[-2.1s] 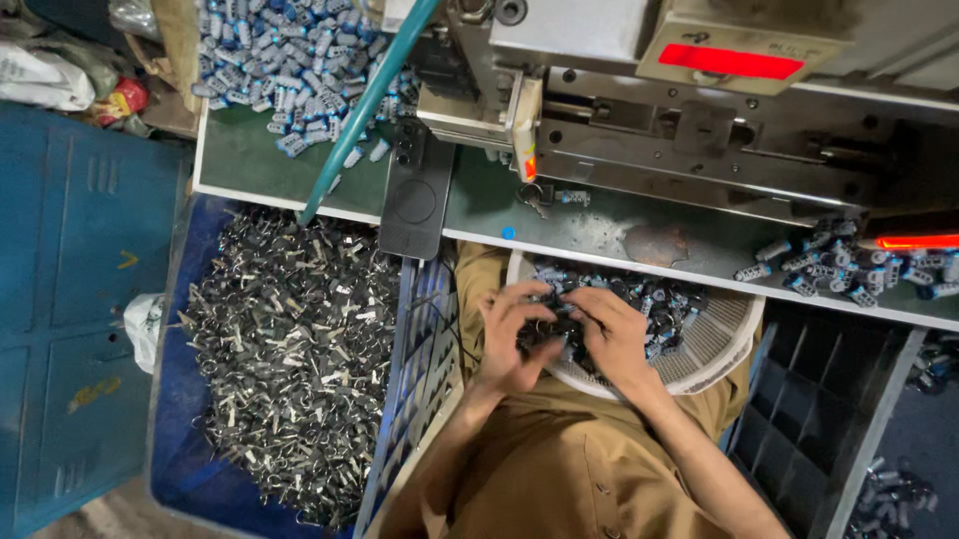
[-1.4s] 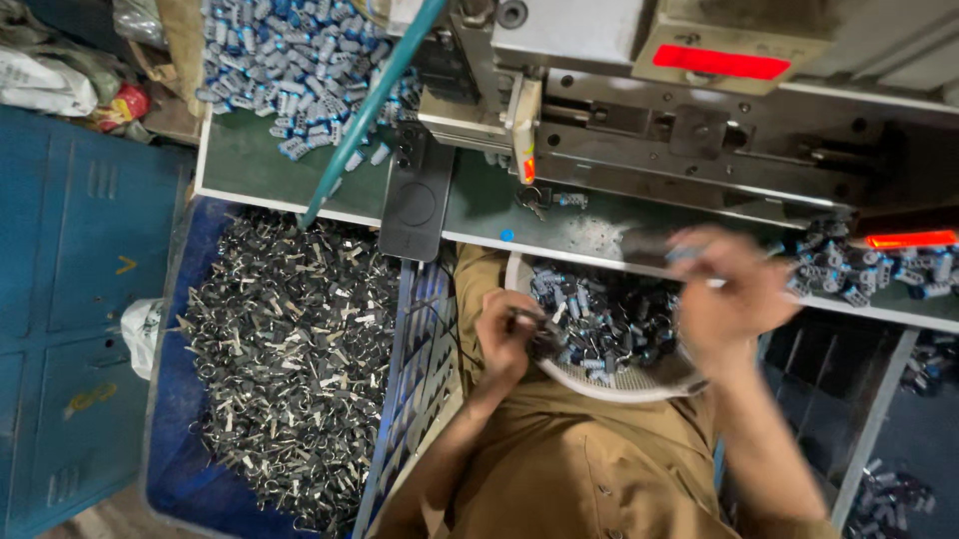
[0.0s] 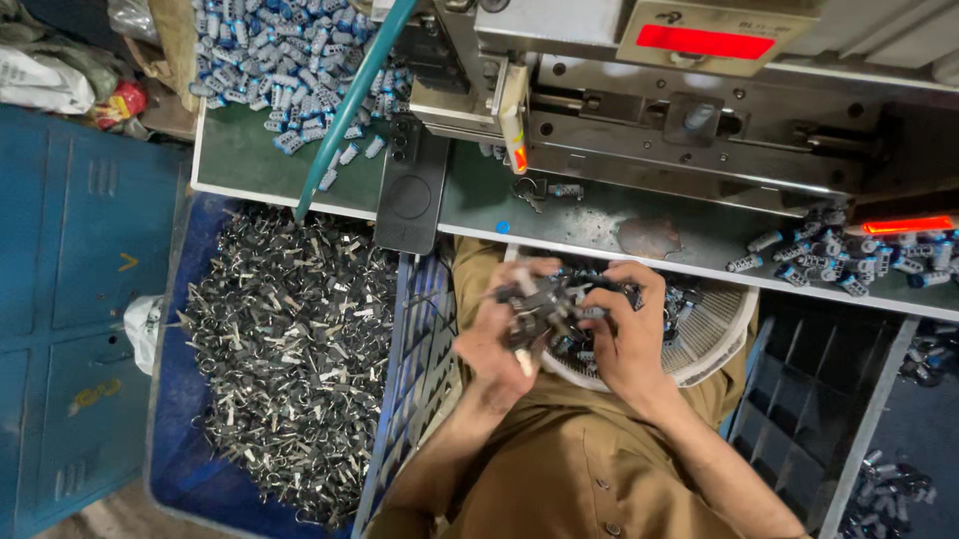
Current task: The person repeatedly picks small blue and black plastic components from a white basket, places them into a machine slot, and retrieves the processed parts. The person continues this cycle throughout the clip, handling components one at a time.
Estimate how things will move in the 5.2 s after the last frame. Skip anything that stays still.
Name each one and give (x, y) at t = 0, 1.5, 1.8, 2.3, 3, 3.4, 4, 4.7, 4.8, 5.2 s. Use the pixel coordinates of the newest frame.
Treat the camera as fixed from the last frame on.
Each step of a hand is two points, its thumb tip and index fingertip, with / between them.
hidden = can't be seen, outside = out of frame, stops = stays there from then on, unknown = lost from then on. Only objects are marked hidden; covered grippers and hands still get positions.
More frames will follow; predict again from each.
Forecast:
bunch of black metal clips: (539, 311) (545, 309) (550, 311) (558, 319) (308, 337) hidden hidden hidden hidden hidden
blue-grey plastic component: hidden hidden hidden hidden hidden hidden (596, 314) (695, 225) (723, 149) (665, 123)
left hand: (486, 300)/(524, 273) (584, 323)/(539, 246) (589, 329)/(544, 251) (593, 335)/(548, 252) (331, 347)/(287, 308) (518, 316)/(507, 288) (581, 324)/(577, 311) (545, 306)/(555, 304) (527, 305)/(550, 316) (519, 310)/(553, 334)
right hand: (604, 316)/(589, 300) (946, 317)/(946, 293) outside/(953, 283) (632, 317)/(623, 311) (605, 310)/(605, 289) (566, 314)/(564, 289) (595, 321)/(604, 299) (695, 212)/(736, 210) (731, 164)/(755, 152) (687, 131)/(667, 123)

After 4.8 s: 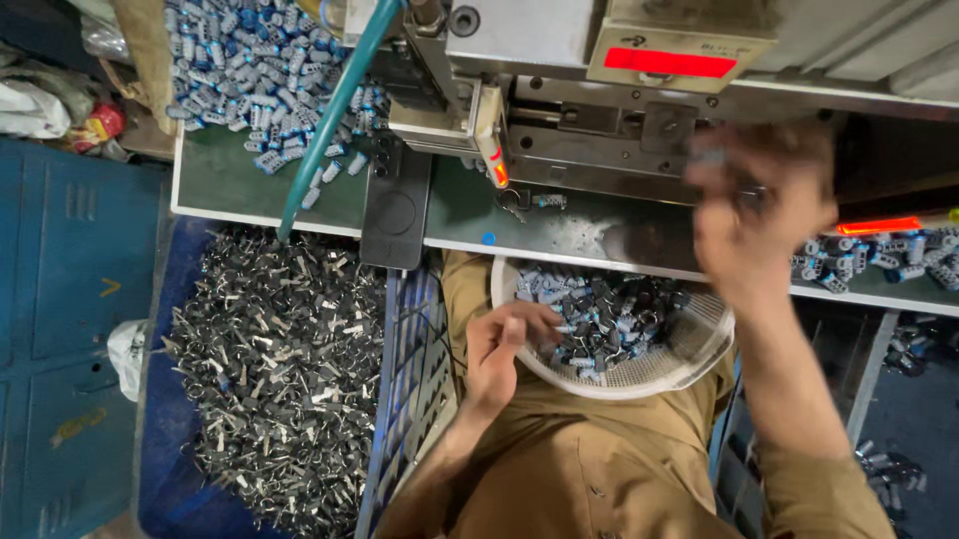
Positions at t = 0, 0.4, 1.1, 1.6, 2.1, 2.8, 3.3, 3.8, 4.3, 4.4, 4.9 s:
blue-grey plastic component: (707, 156) (648, 130) (675, 129) (675, 129) hidden hidden hidden hidden hidden hidden hidden
blue-grey plastic component: hidden hidden hidden (595, 336) (605, 323) (716, 119) (670, 135) stops
left hand: (517, 319)/(541, 328) (509, 324)/(545, 346) (513, 302)/(522, 300) (570, 344)/(561, 319) (565, 340)/(586, 329) (500, 264)/(511, 236) (573, 230)/(576, 224) (547, 216)/(551, 207) (560, 234)/(576, 215) (555, 233)/(567, 219) (584, 301)/(585, 285)
right hand: (716, 171)/(739, 160) (670, 139)/(649, 133) (838, 299)/(840, 267) (603, 330)/(595, 315) (604, 327)/(619, 311) (739, 114)/(742, 105) (692, 206)/(681, 194) (644, 357)/(638, 356) (632, 343)/(623, 341) (629, 334)/(629, 330) (743, 357)/(754, 300)

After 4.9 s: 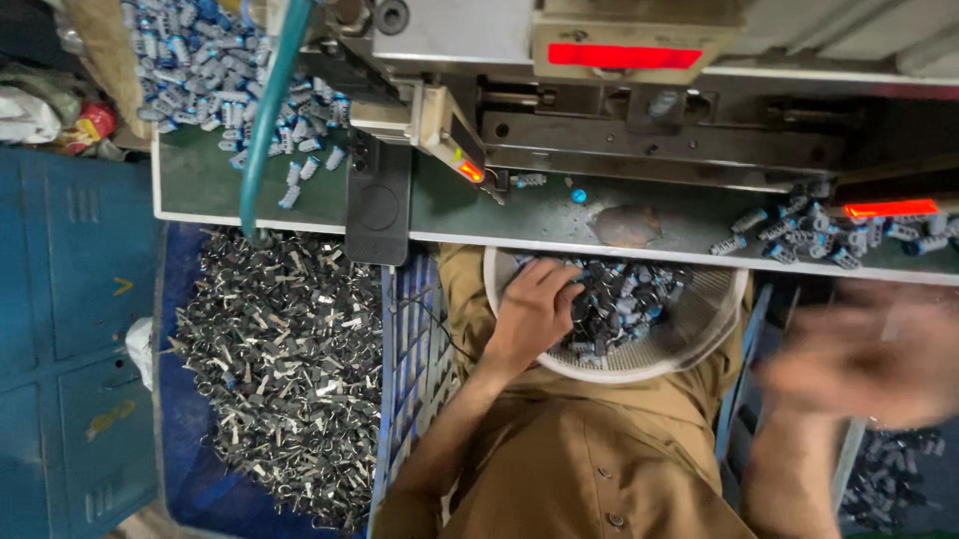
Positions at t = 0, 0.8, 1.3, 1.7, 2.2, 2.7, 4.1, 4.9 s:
blue-grey plastic component: hidden hidden (613, 295) (613, 302) (649, 95) (644, 94) hidden hidden
blue-grey plastic component: hidden hidden hidden hidden hidden hidden (611, 301) (669, 82)
left hand: (576, 284)/(576, 268) (575, 288)/(583, 291) (574, 308)/(589, 293) (581, 321)/(584, 314) (537, 306)/(551, 301) (515, 290)/(529, 310) (558, 338)/(555, 318) (489, 296)/(516, 298)
right hand: (747, 334)/(759, 273) (779, 313)/(794, 275) (628, 305)/(619, 285) (622, 294)/(641, 292) (670, 103)/(654, 100) (749, 269)/(736, 252) (614, 302)/(637, 291) (696, 105)/(679, 99)

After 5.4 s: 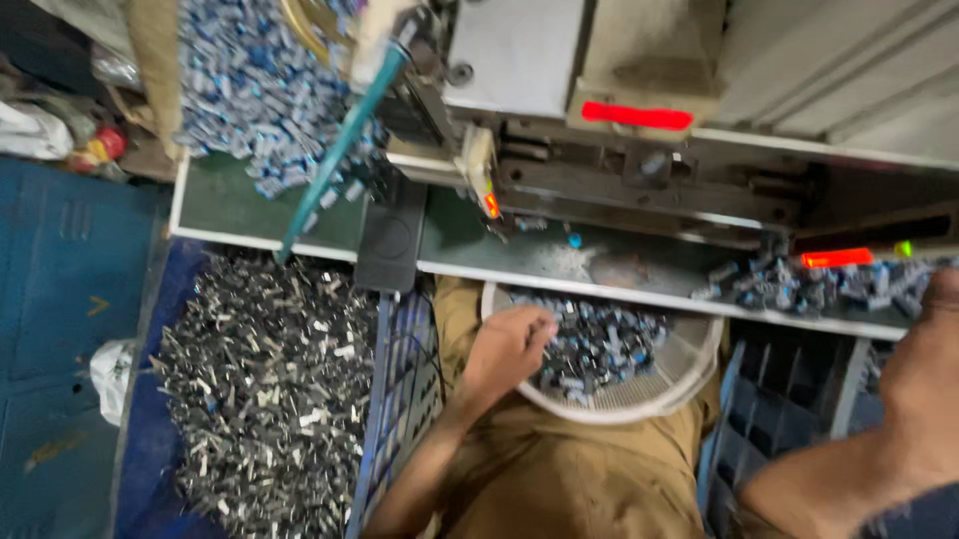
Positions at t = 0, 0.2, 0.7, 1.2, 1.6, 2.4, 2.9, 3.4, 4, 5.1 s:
blue-grey plastic component: hidden hidden hidden (614, 329) (661, 286) (667, 138) (667, 138) (667, 138) hidden hidden
blue-grey plastic component: hidden hidden hidden hidden hidden hidden hidden (608, 337) (603, 327) (672, 136)
left hand: (551, 327)/(548, 324) (589, 318)/(590, 311) (609, 316)/(623, 305) (595, 335)/(594, 327) (582, 341)/(581, 334) (543, 311)/(556, 335) (560, 316)/(566, 338) (587, 350)/(579, 330) (588, 343)/(581, 329) (528, 322)/(537, 330)
right hand: (931, 295)/(925, 292) (918, 267)/(910, 271) (668, 340)/(675, 325) (621, 338)/(636, 324) (655, 283)/(688, 271) (814, 279)/(832, 240) (885, 307)/(942, 253) (597, 335)/(595, 318) (610, 317)/(637, 295) (809, 267)/(813, 238)

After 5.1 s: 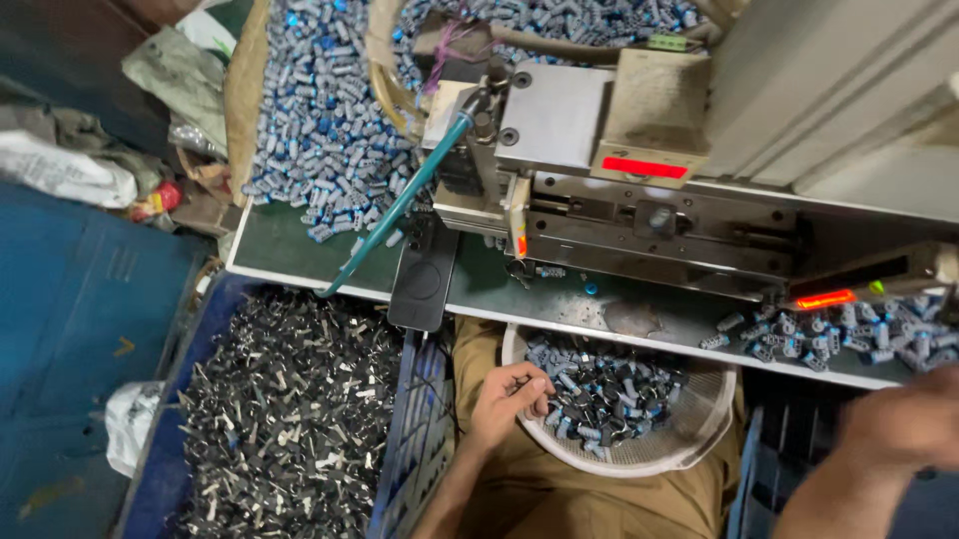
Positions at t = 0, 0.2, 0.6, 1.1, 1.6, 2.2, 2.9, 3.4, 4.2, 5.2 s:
blue-grey plastic component: hidden hidden hidden hidden (615, 386) (615, 386) (645, 234) (641, 230) hidden hidden
left hand: (542, 381)/(550, 390) (554, 381)/(556, 388) (584, 390)/(583, 394) (586, 381)/(577, 374) (593, 390)/(596, 377) (578, 404)/(591, 396) (569, 365)/(580, 386) (577, 368)/(583, 385) (583, 377)/(583, 393) (582, 381)/(582, 371)
right hand: (770, 314)/(767, 289) (904, 314)/(934, 290) (914, 323)/(939, 312) (632, 381)/(631, 371) (617, 389)/(618, 372) (619, 392)/(634, 388) (661, 218)/(658, 205) (868, 329)/(866, 313) (897, 345)/(902, 339) (602, 384)/(613, 369)

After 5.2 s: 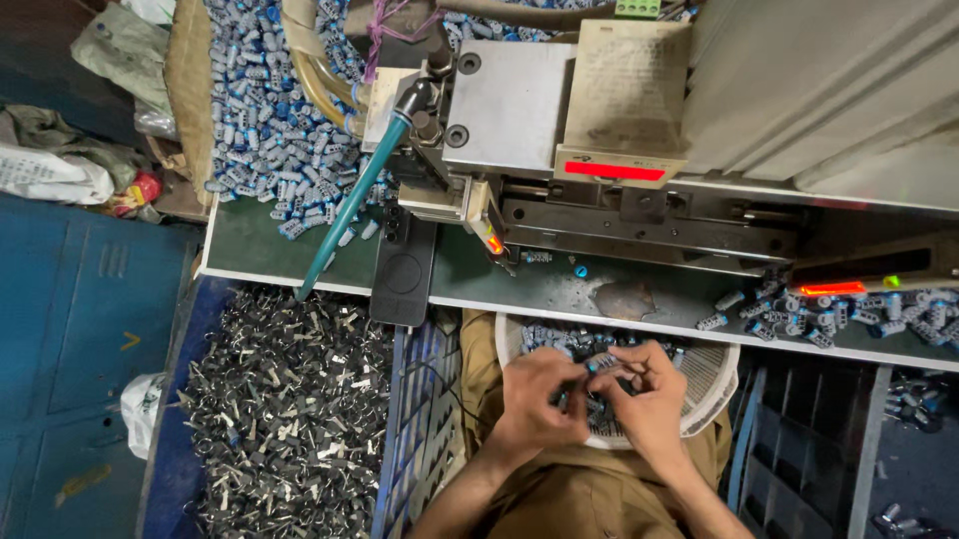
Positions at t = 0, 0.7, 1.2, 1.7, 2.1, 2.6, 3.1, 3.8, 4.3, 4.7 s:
blue-grey plastic component: (599, 361) (660, 189) (650, 214) (650, 214) (650, 214) hidden hidden hidden hidden hidden
blue-grey plastic component: hidden hidden hidden hidden (588, 378) (619, 376) (673, 270) (651, 207) (655, 200) (655, 200)
left hand: (581, 379)/(580, 372) (491, 404)/(551, 408) (559, 372)/(556, 362) (582, 386)/(585, 369) (584, 366)/(586, 368) (602, 387)/(597, 381) (578, 371)/(585, 365) (584, 358)/(593, 381) (557, 358)/(564, 382) (575, 363)/(578, 381)
right hand: (604, 370)/(616, 356) (689, 213)/(675, 188) (756, 332)/(742, 300) unknown

